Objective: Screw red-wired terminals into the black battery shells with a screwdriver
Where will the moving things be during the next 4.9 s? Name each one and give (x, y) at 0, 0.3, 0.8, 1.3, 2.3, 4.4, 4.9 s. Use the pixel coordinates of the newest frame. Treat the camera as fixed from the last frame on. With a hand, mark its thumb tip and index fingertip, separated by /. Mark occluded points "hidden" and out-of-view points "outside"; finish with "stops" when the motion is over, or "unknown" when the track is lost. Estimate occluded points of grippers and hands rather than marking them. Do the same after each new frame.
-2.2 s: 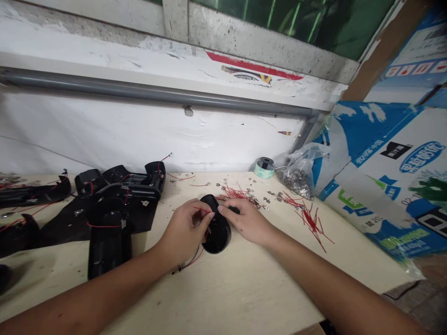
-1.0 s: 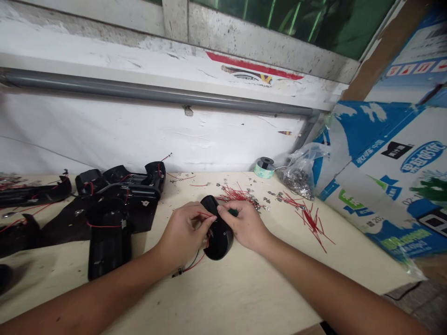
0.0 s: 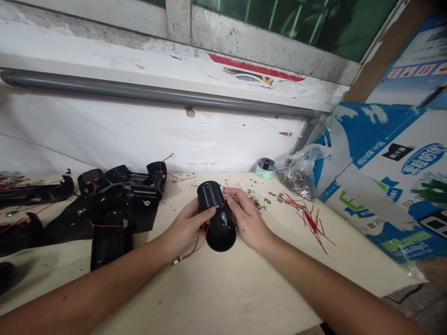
black battery shell with red wire: (217, 217) (213, 215) (212, 218) (212, 220) (202, 197) hidden hidden
green-handled screwdriver: (234, 202) (232, 198) (225, 205) (224, 212) (232, 221) hidden hidden
left hand: (219, 208)/(220, 199) (215, 206)/(215, 196) (212, 207)/(214, 202) (214, 207)/(214, 204) (200, 193)/(202, 191) (149, 185)/(155, 182) (136, 178)/(135, 164)
right hand: (226, 197)/(225, 200) (227, 196)/(234, 203) (218, 204)/(233, 216) (216, 205)/(229, 218) (218, 219)/(215, 219) unknown

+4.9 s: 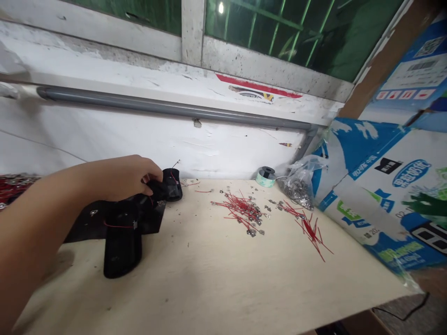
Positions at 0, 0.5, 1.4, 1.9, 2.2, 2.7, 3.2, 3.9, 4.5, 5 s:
black battery shell with red wire: (155, 191) (208, 210) (213, 232) (211, 235) (213, 238) (212, 240) stops
green-handled screwdriver: hidden hidden (236, 241) (242, 219) (245, 207) (243, 206) (233, 213) (230, 215) stops
left hand: (148, 183)/(148, 171) (207, 187)/(202, 181) (223, 212)/(220, 216) (222, 212)/(217, 220) (224, 216)/(221, 223) (224, 220)/(221, 224) (223, 220)/(223, 219) (225, 223)/(225, 231) (222, 226)/(224, 231) (222, 224)/(221, 231)

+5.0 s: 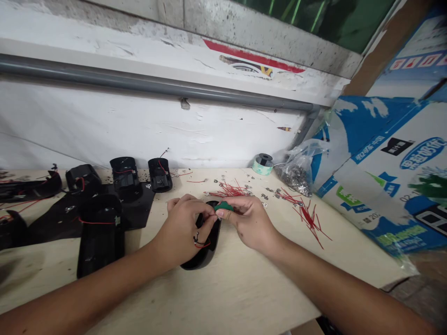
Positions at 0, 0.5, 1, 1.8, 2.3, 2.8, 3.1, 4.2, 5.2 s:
black battery shell with red wire: (204, 238) (205, 239) (209, 235) (222, 234) (222, 241) (222, 235) (224, 244) (223, 223) (225, 229)
green-handled screwdriver: (224, 207) (239, 198) (229, 221) (237, 216) (236, 218) (237, 214) (237, 219) (241, 211) hidden
left hand: (214, 216)/(214, 223) (216, 213)/(215, 219) (215, 210)/(217, 215) (208, 211)/(227, 206) (213, 215)/(221, 212) (212, 215)/(223, 212) (213, 218)/(222, 212) (214, 217)/(223, 217) (219, 216)/(224, 221)
right hand: (214, 212)/(214, 213) (229, 200)/(229, 198) (217, 199)/(217, 216) (228, 195)/(226, 204) (224, 202)/(230, 211) (227, 199)/(230, 207) (224, 204)/(228, 210) (232, 190)/(236, 209) (229, 191)/(225, 206)

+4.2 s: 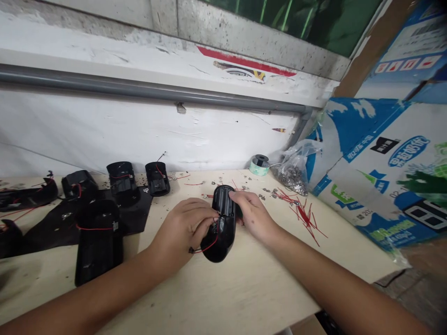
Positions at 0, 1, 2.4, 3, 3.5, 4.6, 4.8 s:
black battery shell with red wire: (221, 224) (223, 231) (221, 236) (221, 234) (224, 223) (213, 218) (215, 219)
green-handled screwdriver: (238, 212) hidden hidden hidden hidden (222, 214) (222, 215)
left hand: (212, 219)/(221, 219) (217, 218)/(222, 222) (212, 223)/(220, 231) (212, 221)/(222, 228) (217, 214)/(214, 191) (210, 209)/(212, 202) (212, 210)/(213, 203)
right hand: (228, 191)/(233, 210) (226, 193)/(223, 208) (220, 199)/(224, 218) (223, 195)/(222, 214) (230, 189)/(225, 199) (214, 208)/(220, 210) (214, 209)/(221, 211)

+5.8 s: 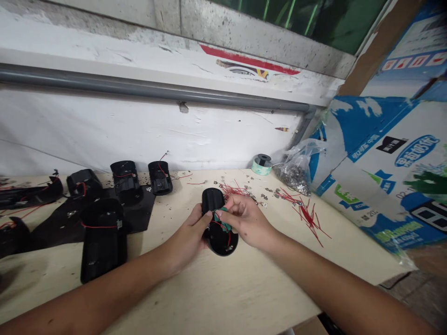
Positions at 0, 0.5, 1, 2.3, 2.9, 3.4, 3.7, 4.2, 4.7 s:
black battery shell with red wire: (219, 222) (218, 220) (218, 222) (206, 207) (203, 204) (203, 206) (219, 220) (217, 223) (215, 225)
green-handled screwdriver: (223, 219) (224, 217) (223, 219) (238, 213) (233, 229) (238, 226) (248, 204) hidden hidden
left hand: (218, 210)/(217, 205) (218, 210)/(217, 203) (218, 211)/(217, 207) (205, 204)/(203, 200) (207, 203)/(201, 199) (210, 213)/(202, 200) (215, 224)/(216, 203) (218, 212)/(224, 197) (219, 210)/(227, 201)
right hand: (214, 212)/(227, 213) (216, 210)/(228, 213) (214, 212)/(227, 216) (219, 214)/(219, 222) (214, 231)/(215, 237) (217, 223)/(218, 232) (228, 199)/(229, 204) (218, 211)/(226, 215) (218, 210)/(224, 215)

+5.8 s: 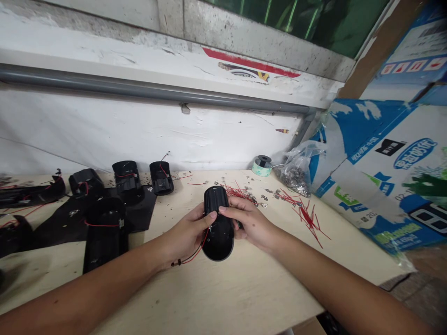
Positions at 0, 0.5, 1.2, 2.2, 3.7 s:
red wire with metal terminal: hidden hidden hidden (236, 202) (213, 212)
left hand: (222, 213)/(227, 201) (222, 213)/(227, 201) (220, 209)/(224, 197) (213, 213)/(216, 201) (212, 202)/(217, 209)
right hand: (218, 208)/(223, 211) (219, 208)/(225, 213) (219, 207)/(224, 212) (241, 202)/(241, 206) (217, 221)/(210, 220)

